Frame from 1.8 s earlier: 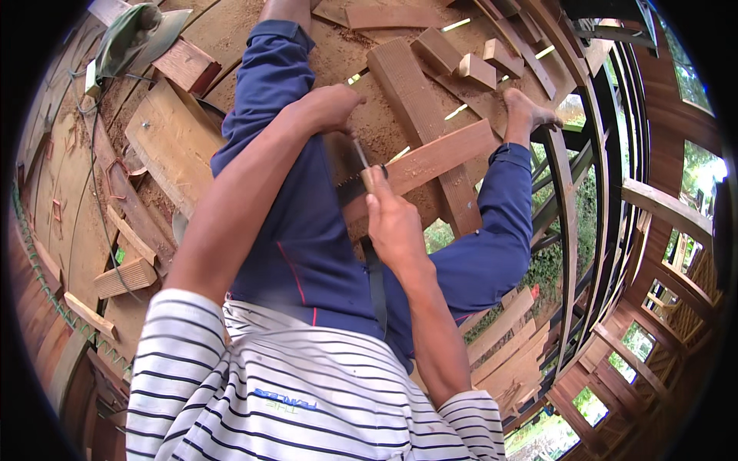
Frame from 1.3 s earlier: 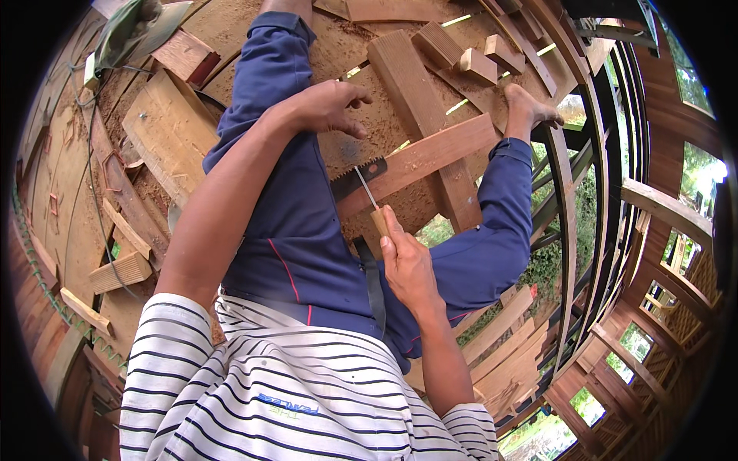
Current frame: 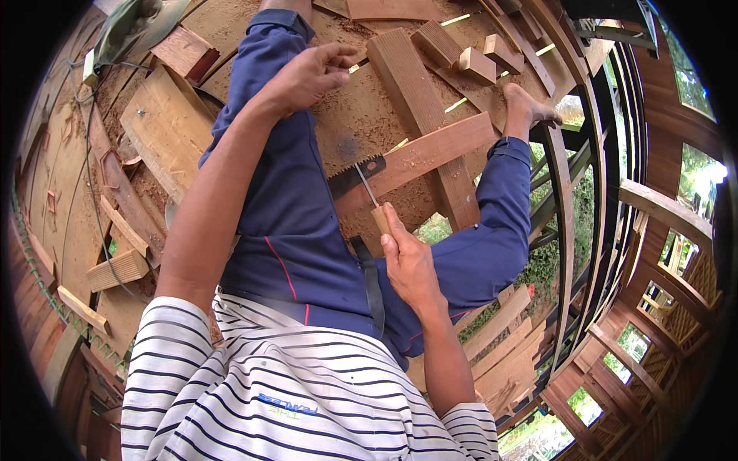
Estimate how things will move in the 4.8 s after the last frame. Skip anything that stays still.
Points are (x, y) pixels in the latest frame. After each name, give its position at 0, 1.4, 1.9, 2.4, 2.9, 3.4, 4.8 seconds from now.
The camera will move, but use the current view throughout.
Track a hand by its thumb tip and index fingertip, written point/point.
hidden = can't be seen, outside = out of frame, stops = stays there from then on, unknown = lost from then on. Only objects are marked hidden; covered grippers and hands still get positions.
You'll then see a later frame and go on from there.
metal file with wooden handle: (376, 205) (411, 186) (418, 191) (421, 208) (387, 210) (391, 210) (383, 200)
left hand: (349, 77)/(354, 51) (362, 134)/(353, 124) (375, 157)/(368, 148) (376, 254)/(375, 231) (366, 297)/(373, 254) (338, 252)/(348, 208) (363, 165)/(352, 150)
right hand: (385, 236)/(389, 202) (412, 217)/(426, 188) (416, 222)/(430, 197) (422, 243)/(434, 213) (400, 242)/(400, 208) (401, 243)/(405, 209) (388, 233)/(395, 195)

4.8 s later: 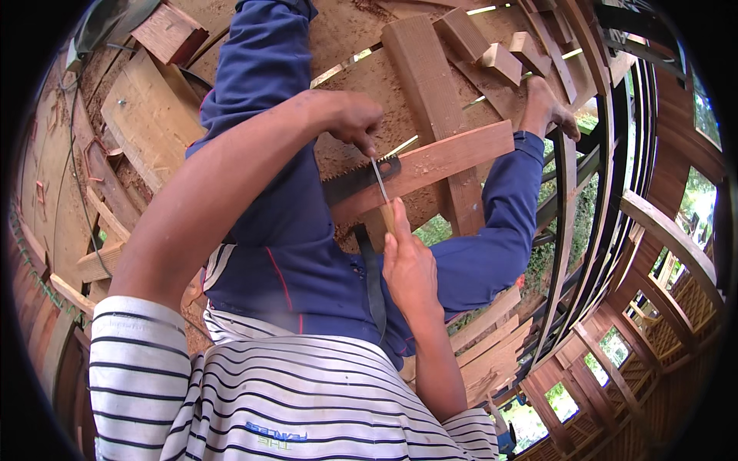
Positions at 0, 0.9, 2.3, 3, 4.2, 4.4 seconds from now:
metal file with wooden handle: (386, 202) (406, 197) (393, 205) (426, 137) (420, 321) (396, 337)
left hand: (366, 158)/(355, 140) (375, 132)/(374, 131) (392, 131)/(377, 104) (338, 17)/(336, 20) (554, 95)/(551, 90) (563, 84)/(560, 79)
right hand: (388, 237)/(399, 198) (413, 235)/(421, 199) (402, 240)/(409, 203) (412, 179)/(448, 145) (418, 320)/(425, 322) (385, 332)/(388, 342)

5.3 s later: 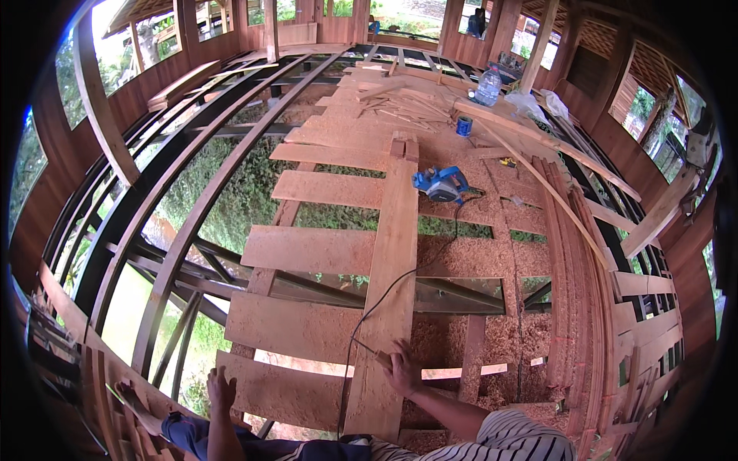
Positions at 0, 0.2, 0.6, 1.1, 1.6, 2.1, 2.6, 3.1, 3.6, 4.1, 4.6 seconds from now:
metal file with wooden handle: (376, 354) (377, 356) (382, 358) (384, 338) (201, 426) outside outside outside outside outside outside
left hand: (234, 381)/(222, 366) (225, 395)/(213, 382) (223, 403)/(214, 393) outside outside outside outside outside outside outside outside
right hand: (385, 367)/(392, 356) (385, 369)/(392, 357) (387, 370)/(394, 359) (391, 358)/(397, 338) (206, 441)/(192, 428) outside outside outside outside outside outside

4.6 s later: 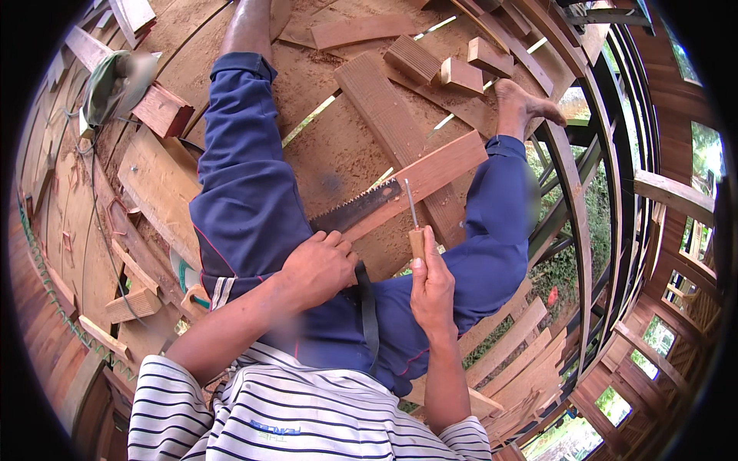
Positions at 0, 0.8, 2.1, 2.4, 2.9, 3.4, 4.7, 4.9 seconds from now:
metal file with wooden handle: (415, 228) (407, 229) (409, 230) (411, 224) (404, 220) (398, 219) (398, 222) (383, 188)
left hand: (347, 284)/(343, 263) (350, 283)/(342, 259) (349, 274)/(343, 250) (347, 231)/(335, 206) (342, 222)/(329, 199) (359, 201)/(339, 196) (382, 183)/(362, 183) (375, 162)/(357, 166)
right hand: (419, 258)/(430, 225) (412, 260)/(422, 228) (416, 261)/(425, 230) (417, 253)/(428, 223) (414, 250)/(416, 216) (405, 250)/(408, 214) (404, 255)/(408, 217) (394, 225)/(400, 189)

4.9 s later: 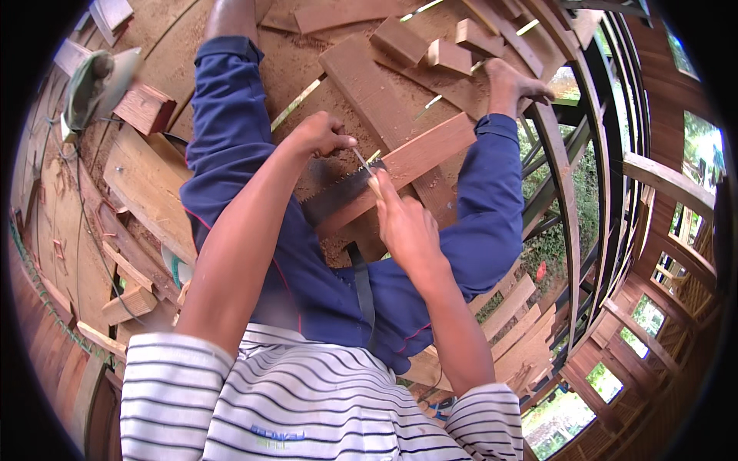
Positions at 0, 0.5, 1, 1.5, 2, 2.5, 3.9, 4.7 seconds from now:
metal file with wooden handle: (369, 171) (388, 196) (387, 203) (417, 167) (386, 197) (388, 202) stops
left hand: (360, 144)/(342, 149) (337, 109)/(330, 118) (373, 168)/(350, 166) (358, 157)/(340, 160) (356, 180)/(334, 174) (373, 164)/(348, 164) (375, 162)/(354, 167) (345, 194)/(327, 175)
right hand: (382, 207)/(386, 171) (400, 223)/(401, 191) (393, 235)/(396, 200) (422, 198)/(430, 162) (395, 226)/(399, 193) (394, 234)/(399, 198) (394, 226)/(403, 198) (400, 232)/(410, 198)

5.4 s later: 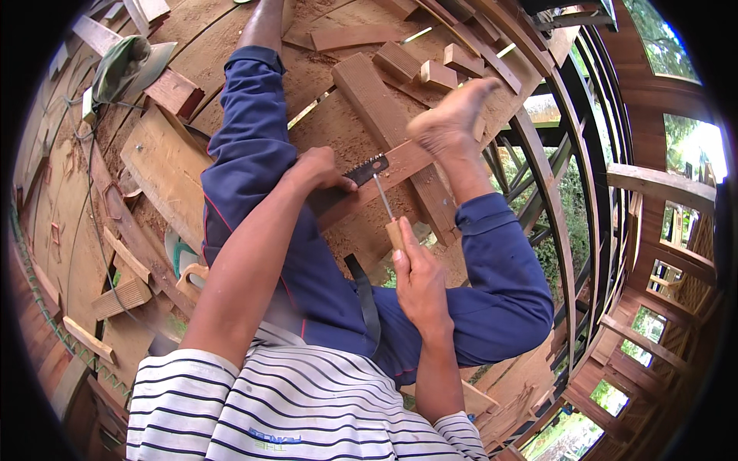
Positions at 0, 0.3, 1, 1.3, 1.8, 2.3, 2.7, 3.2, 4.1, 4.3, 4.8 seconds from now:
metal file with wooden handle: (391, 219) (387, 217) (385, 207) (382, 204) (367, 173) (393, 198) (385, 204) (384, 205) (394, 202) (387, 204) (376, 196)
left hand: (356, 190)/(322, 175) (354, 193)/(324, 176) (348, 183)/(336, 175) (359, 168)/(343, 172) (354, 149)/(343, 155) (348, 197)/(335, 179) (350, 201)/(336, 185) (366, 179)/(346, 175) (352, 196)/(334, 182) (349, 197)/(336, 183) (346, 200)/(328, 186)
right hand: (400, 250)/(406, 217) (395, 249)/(400, 216) (393, 238)/(395, 204) (392, 236)/(392, 200) (379, 197)/(382, 169) (402, 228)/(408, 194) (392, 234)/(397, 202) (394, 234)/(397, 203) (404, 228)/(405, 198) (401, 230)/(400, 202) (384, 224)/(388, 194)

